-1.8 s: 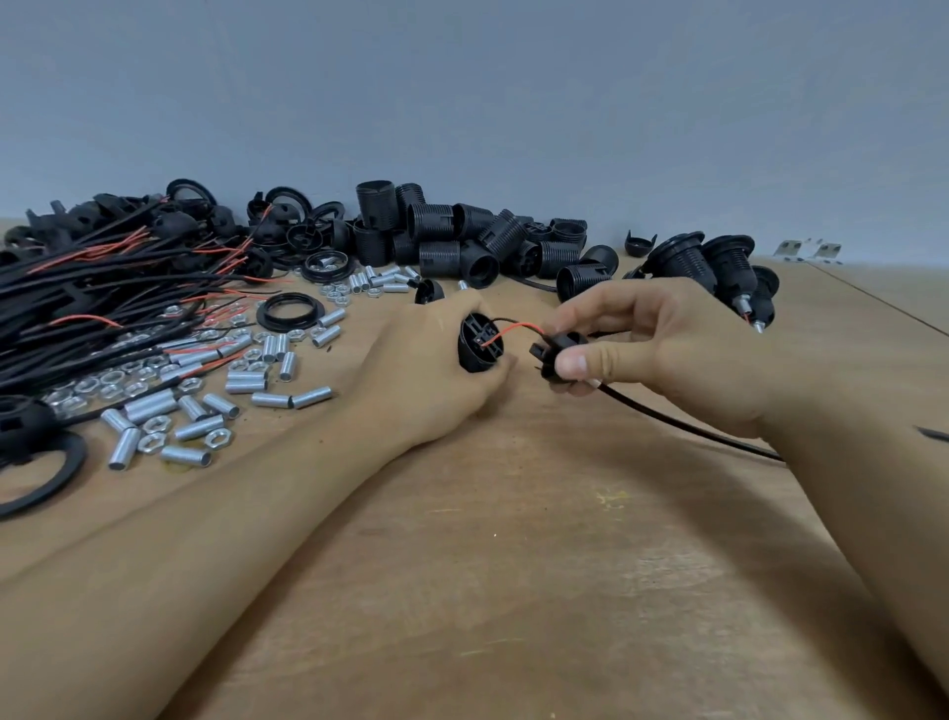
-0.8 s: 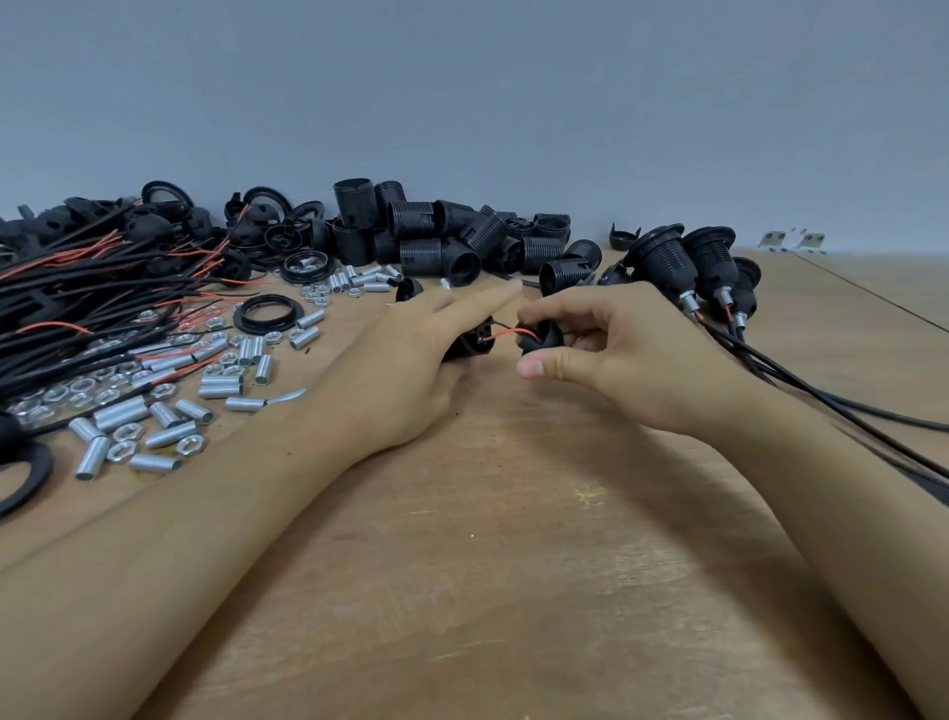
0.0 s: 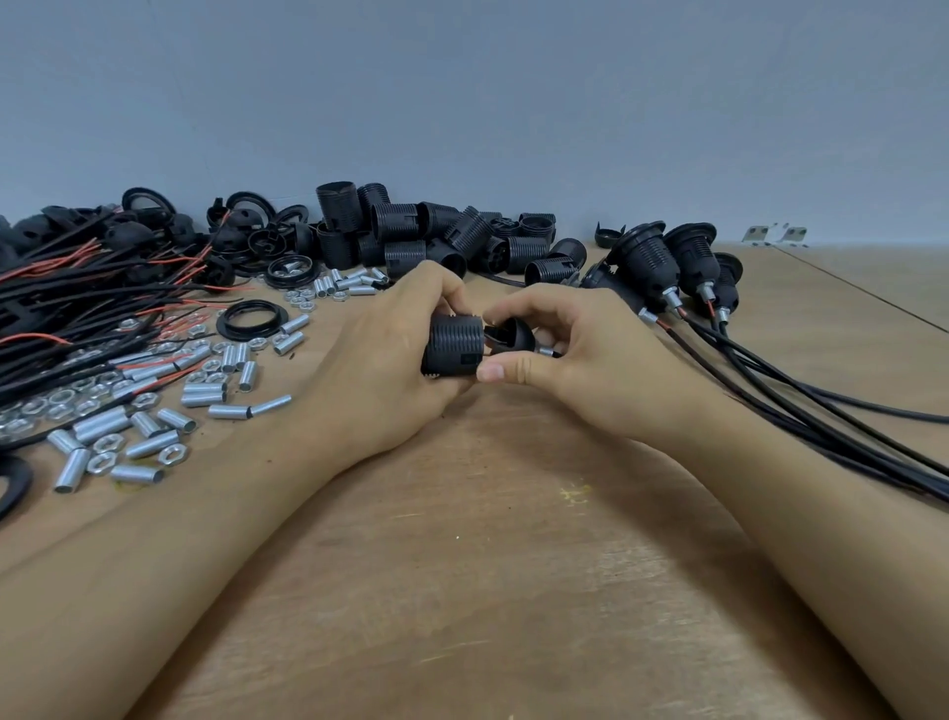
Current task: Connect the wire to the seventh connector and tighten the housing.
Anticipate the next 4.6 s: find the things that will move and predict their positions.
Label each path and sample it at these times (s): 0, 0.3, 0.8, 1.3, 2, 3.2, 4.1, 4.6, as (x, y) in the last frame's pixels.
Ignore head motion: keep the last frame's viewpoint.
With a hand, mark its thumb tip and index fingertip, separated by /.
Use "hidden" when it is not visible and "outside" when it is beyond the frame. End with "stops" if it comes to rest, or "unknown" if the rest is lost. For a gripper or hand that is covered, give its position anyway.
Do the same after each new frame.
black threaded socket body: (454, 344) (457, 347) (458, 341) (455, 359) (454, 356) (439, 342) (452, 381) (432, 356)
black domed socket cap: (512, 338) (511, 343) (507, 338) (495, 354) (490, 357) (501, 339) (505, 335) (526, 344)
black cable with red and black wires: (560, 353) (555, 361) (552, 354) hidden hidden (481, 338) (484, 329) (489, 326)
left hand: (480, 368)/(465, 309) (471, 371)/(465, 309) (443, 273)/(460, 325) (427, 288)/(470, 329) (433, 288)/(468, 344) (439, 292)/(447, 353) (482, 312)/(486, 340) (457, 299)/(455, 322)
right hand: (477, 370)/(478, 321) (468, 371)/(456, 325) (467, 376)/(451, 304) (484, 382)/(456, 337) (470, 387)/(433, 314) (484, 371)/(466, 320) (505, 348)/(482, 305) (509, 382)/(500, 327)

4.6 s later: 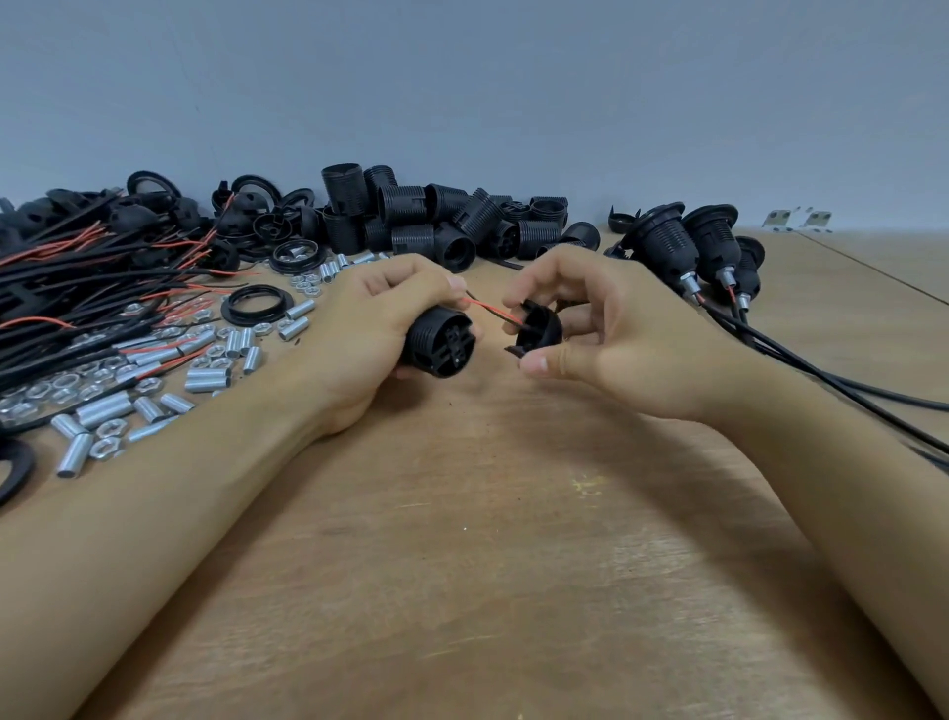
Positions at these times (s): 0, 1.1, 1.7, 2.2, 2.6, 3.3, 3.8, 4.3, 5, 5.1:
black domed socket cap: (537, 330) (550, 354) (566, 326) (570, 311) (568, 315) (577, 314) (567, 321) (558, 334) (548, 352) (547, 346)
black cable with red and black wires: (498, 310) (498, 291) (522, 273) (516, 282) (516, 282) (535, 278) (525, 284) (514, 300) (497, 330) (498, 323)
left hand: (465, 283)/(463, 306) (486, 274)/(499, 296) (446, 250)/(457, 289) (448, 257)/(459, 294) (456, 259)/(469, 301) (430, 246)/(469, 305) (433, 244)/(475, 311) (432, 243)/(470, 311) (401, 207)/(480, 328) (411, 214)/(478, 327)
right hand: (518, 369)/(510, 312) (516, 280)/(509, 310) (498, 296)/(504, 308) (486, 305)/(490, 319) (484, 304)/(490, 318) (500, 294)/(511, 311) (491, 311)/(498, 320) (488, 321)/(492, 325) (468, 331)/(478, 343) (467, 329)/(477, 341)

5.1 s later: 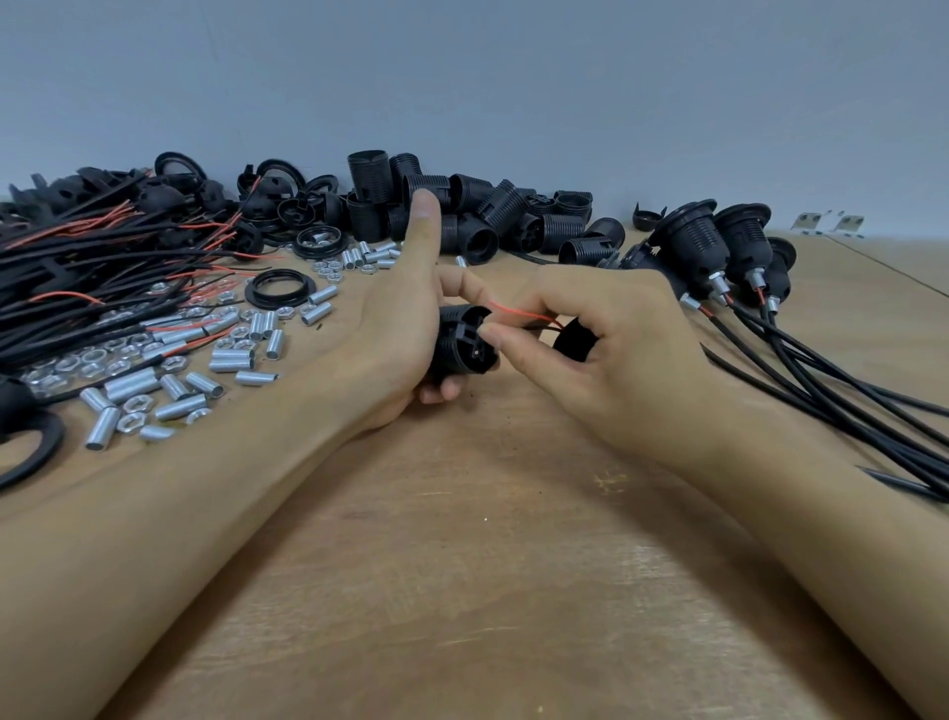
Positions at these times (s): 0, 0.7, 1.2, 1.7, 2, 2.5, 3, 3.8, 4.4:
black threaded socket body: (464, 340) (468, 316) (454, 320) (451, 315) (457, 314) (463, 317) (470, 328) (464, 314) (474, 315)
black domed socket cap: (575, 340) (590, 329) (574, 337) (568, 336) (565, 337) (566, 336) (562, 343) (528, 304) (510, 312)
black cable with red and black wires: (526, 315) (543, 307) (485, 305) (531, 328) (474, 318) (478, 314) (538, 337) (491, 315) (500, 318)
left hand: (442, 201)/(503, 319) (446, 217)/(499, 320) (450, 241)/(490, 322) (448, 246)/(480, 321) (448, 246)/(480, 320) (445, 248)/(481, 320) (442, 250)/(477, 325) (439, 239)/(465, 306) (450, 237)/(489, 303)
right hand: (494, 320)/(504, 332) (495, 310)/(521, 329) (510, 285)/(514, 327) (488, 307)/(487, 315) (488, 310)/(484, 317) (492, 307)/(491, 316) (489, 319)/(495, 329) (498, 349)/(521, 287) (510, 311)/(501, 290)

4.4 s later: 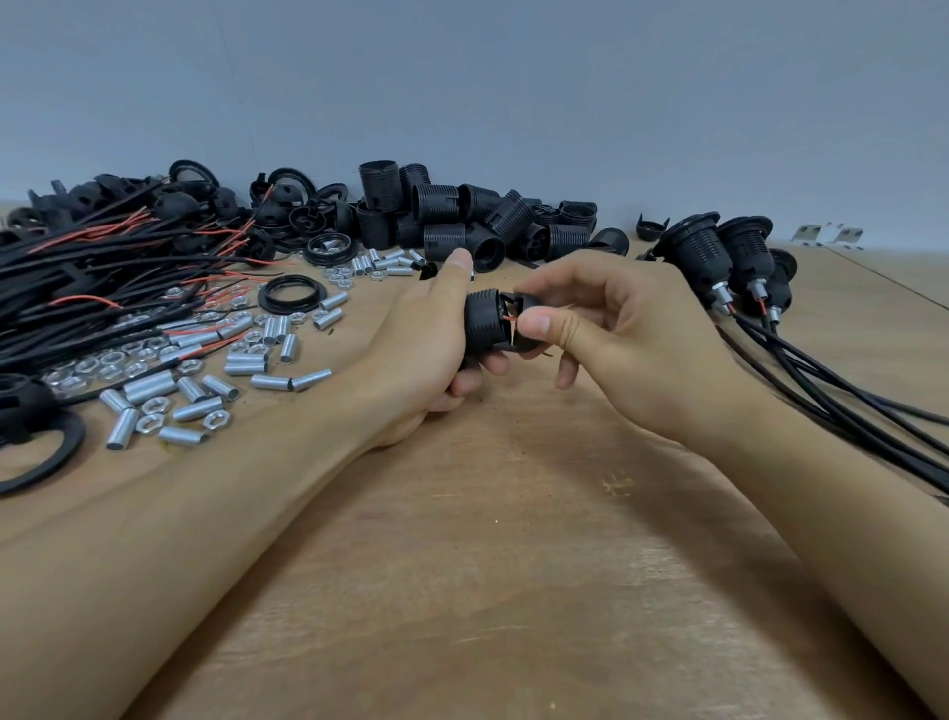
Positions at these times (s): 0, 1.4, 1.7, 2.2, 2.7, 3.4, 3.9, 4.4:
black threaded socket body: (483, 322) (485, 337) (489, 337) (494, 346) (464, 352) (526, 266) (514, 295) (514, 296)
black domed socket cap: (520, 319) (537, 332) (535, 335) (525, 338) (509, 350) (563, 287) (555, 307) (555, 300)
black cable with red and black wires: (510, 325) (523, 333) (628, 405) (578, 373) (536, 345) (613, 371) (611, 347) (609, 324)
black plastic ring: (292, 294) (292, 294) (292, 294) (292, 294) (354, 286) (461, 274) (478, 279) (474, 289)
left hand: (461, 246)/(498, 311) (492, 263)/(514, 346) (478, 298)/(489, 352) (455, 299)/(472, 345) (329, 282)/(317, 274) (470, 298)/(464, 264) (490, 272)/(494, 256) (480, 274)/(490, 247)
right hand: (520, 318)/(512, 298) (524, 348)/(510, 307) (539, 343)/(507, 329) (514, 351)/(501, 339) (490, 371)/(477, 343) (549, 296)/(538, 265) (530, 322)/(534, 282) (524, 333)/(530, 271)

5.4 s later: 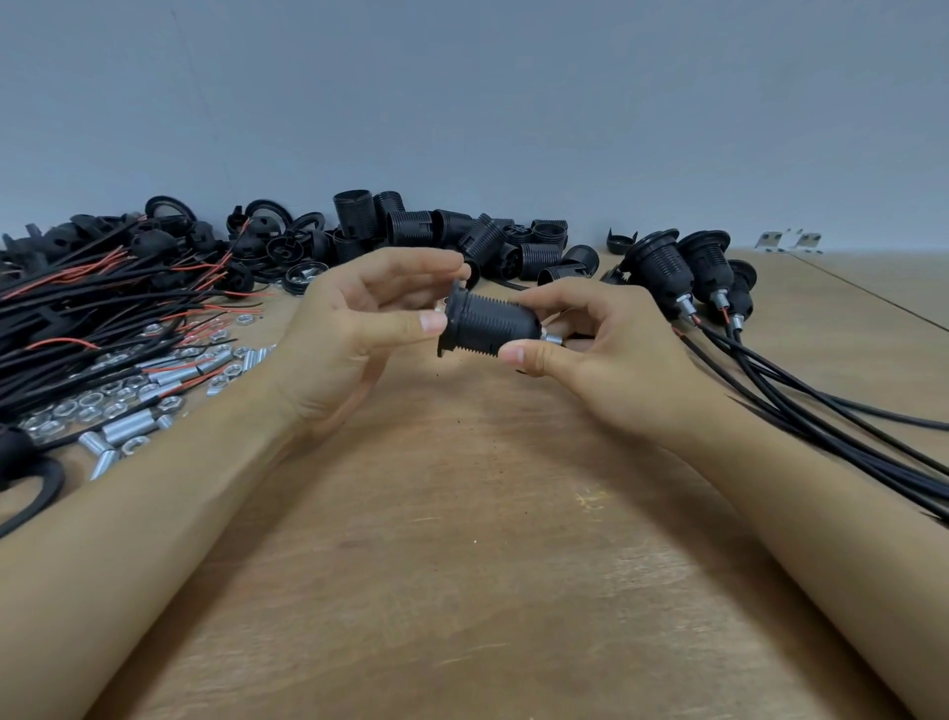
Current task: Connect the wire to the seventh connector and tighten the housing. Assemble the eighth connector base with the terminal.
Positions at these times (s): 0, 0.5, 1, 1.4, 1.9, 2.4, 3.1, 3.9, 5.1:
black threaded socket body: (483, 324) (484, 328) (507, 314) (505, 296) (500, 339) (491, 336) (491, 343) (498, 337) (551, 319)
black domed socket cap: (525, 327) (525, 331) (546, 319) (548, 304) (541, 336) (534, 340) (532, 344) (536, 337) (579, 328)
black plastic ring: (451, 319) (415, 412) (520, 427) (480, 397) (455, 335) (457, 329) (457, 343) (469, 332) (530, 313)
left hand: (437, 327)/(453, 265) (437, 314)/(451, 297) (529, 459)/(526, 397) (506, 429)/(487, 363) (481, 369)/(481, 304) (451, 306)/(460, 293) (456, 310)/(473, 311) (394, 239)/(431, 250) (440, 321)/(460, 316)
right hand: (497, 351)/(501, 305) (500, 352)/(502, 318) (519, 329)/(528, 305) (523, 319)/(525, 289) (517, 355)/(523, 331) (504, 374)/(519, 327) (511, 376)/(508, 326) (508, 358)/(511, 325) (582, 312)/(593, 312)

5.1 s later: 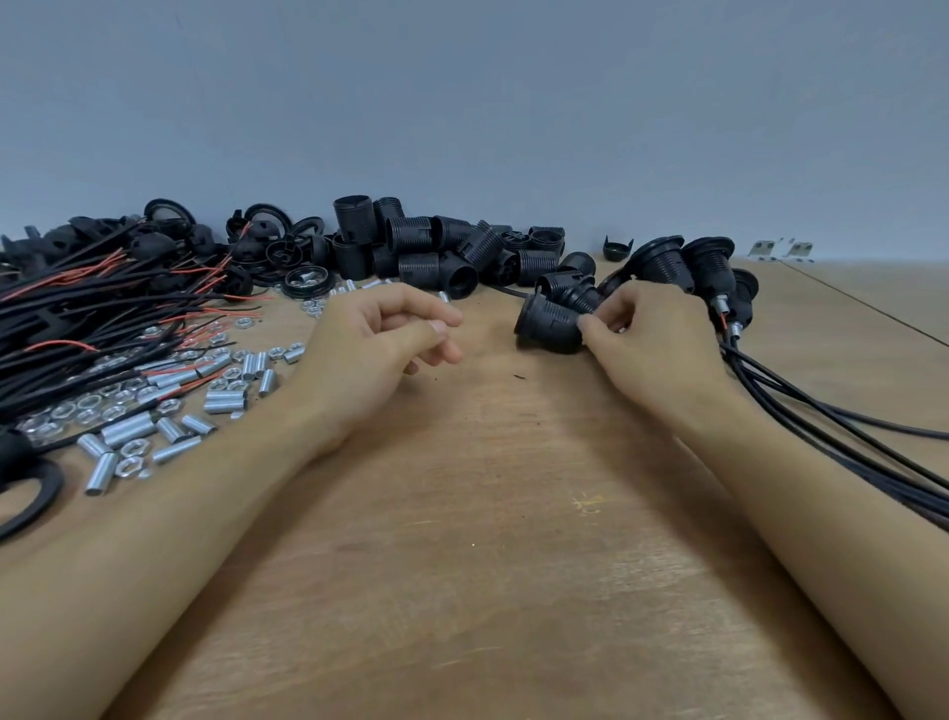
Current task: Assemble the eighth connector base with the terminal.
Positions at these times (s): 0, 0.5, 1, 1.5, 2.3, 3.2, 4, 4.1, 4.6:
silver threaded metal tube: hidden (388, 340) (388, 340) (388, 340) (405, 351) (432, 431) (484, 336) (482, 339) (502, 324)
small silver hex nut: hidden hidden hidden hidden hidden (442, 302) (474, 336) (476, 339) (492, 323)
left hand: (440, 327)/(459, 321) (361, 330)/(352, 309) (296, 334)/(299, 335) (338, 327)/(362, 316) (387, 341)/(398, 342) (438, 315)/(437, 300) (468, 334)/(485, 336) (476, 356)/(486, 334) (427, 342)/(465, 281)
right hand: (579, 318)/(590, 318) (541, 324)/(527, 319) (541, 324)/(526, 325) (534, 329)/(517, 326) (531, 333)/(514, 333) (435, 440)/(441, 418) (487, 338)/(483, 326) (488, 341)/(488, 344) (513, 326)/(503, 324)

